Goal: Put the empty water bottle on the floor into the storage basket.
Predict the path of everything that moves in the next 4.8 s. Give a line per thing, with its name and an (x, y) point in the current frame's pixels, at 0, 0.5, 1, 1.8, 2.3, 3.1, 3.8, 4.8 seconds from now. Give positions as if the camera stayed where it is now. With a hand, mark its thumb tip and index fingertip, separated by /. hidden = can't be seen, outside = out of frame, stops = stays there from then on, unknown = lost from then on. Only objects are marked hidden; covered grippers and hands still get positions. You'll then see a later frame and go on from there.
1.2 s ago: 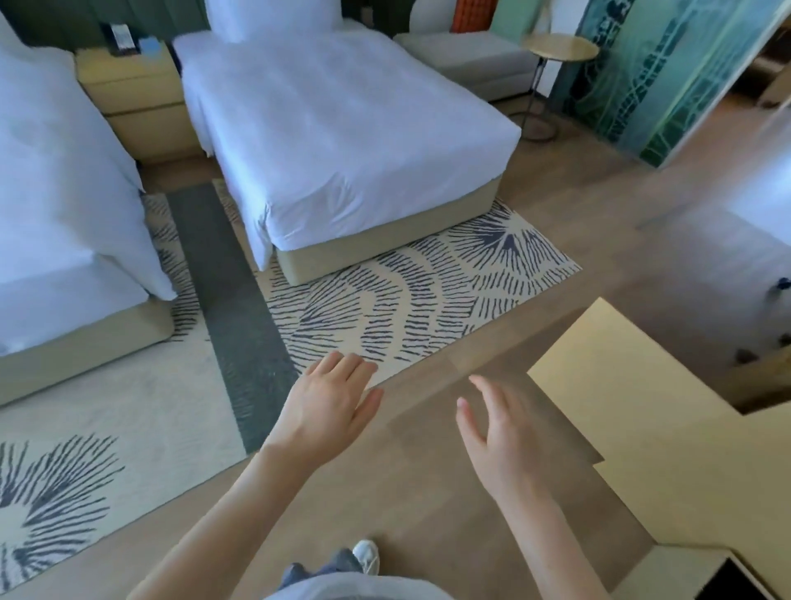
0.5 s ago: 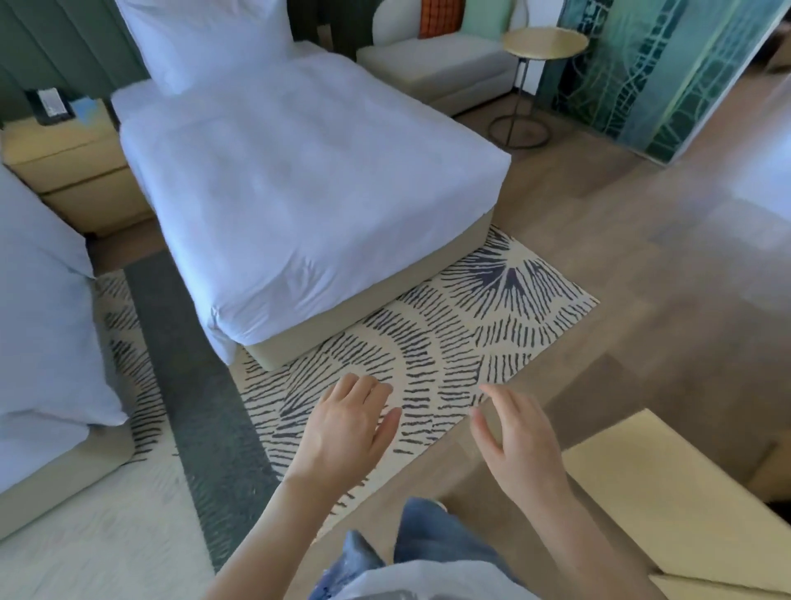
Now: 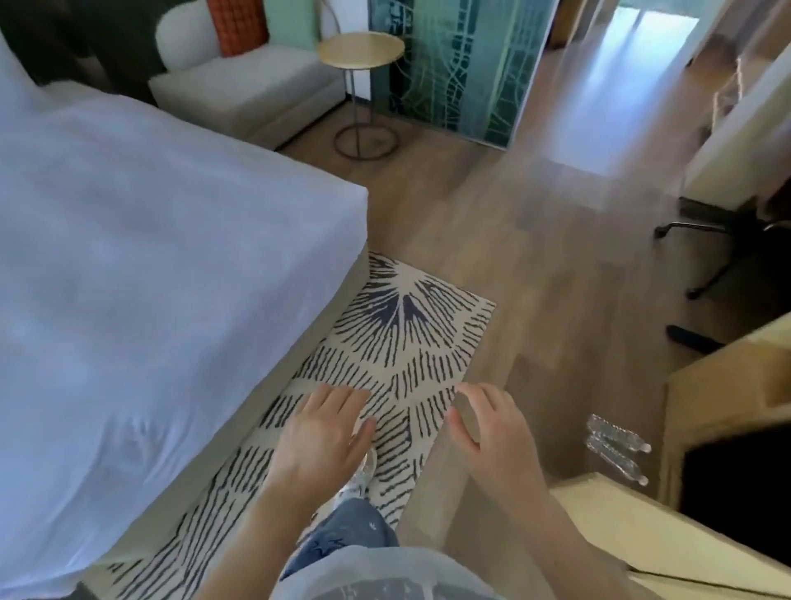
clear empty plastic water bottle: (618, 434) (618, 434) (618, 434) (618, 434) (618, 434) (615, 423) outside outside
clear empty plastic water bottle: (615, 459) (615, 459) (615, 459) (615, 459) (615, 459) (620, 448) outside outside
left hand: (371, 418)/(367, 406) (486, 204)/(486, 205) (637, 181)/(627, 190) (751, 290)/(746, 299) (651, 406)/(657, 409) (618, 424)/(603, 416) outside outside
right hand: (450, 411)/(454, 392) (562, 295)/(573, 296) (684, 246)/(699, 248) (730, 339)/(740, 348) (642, 424)/(651, 433) (619, 437)/(618, 453) outside outside

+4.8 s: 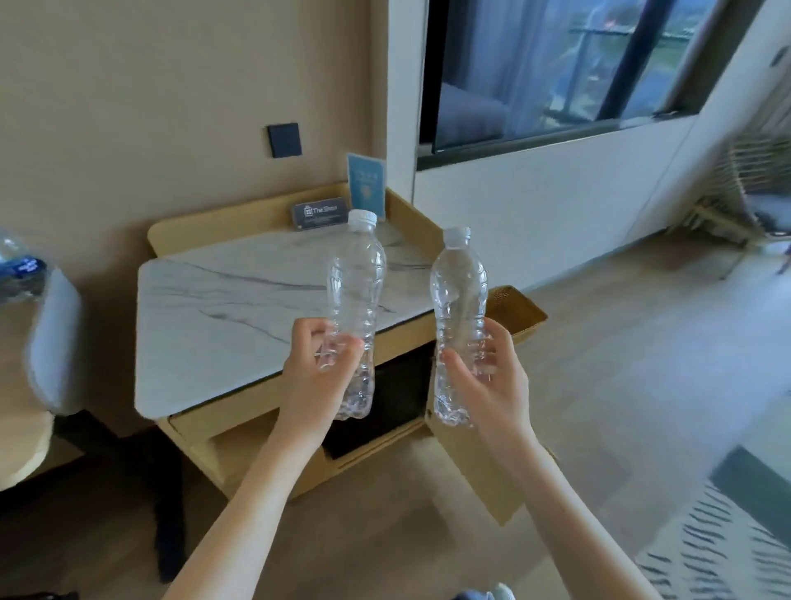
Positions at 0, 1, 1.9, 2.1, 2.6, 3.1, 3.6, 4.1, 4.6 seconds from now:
clear empty plastic water bottle: (353, 317) outside outside outside outside outside (733, 166) (678, 171) (618, 208)
clear empty plastic water bottle: (459, 328) outside outside outside outside outside (760, 151) (666, 154) (604, 181)
left hand: (362, 339)/(339, 328) outside outside outside outside outside (753, 161)/(737, 167) (695, 158)/(682, 173) (626, 199)/(627, 204)
right hand: (445, 350)/(469, 318) outside outside outside outside outside (760, 159)/(759, 151) (670, 160)/(661, 152) (608, 184)/(597, 180)

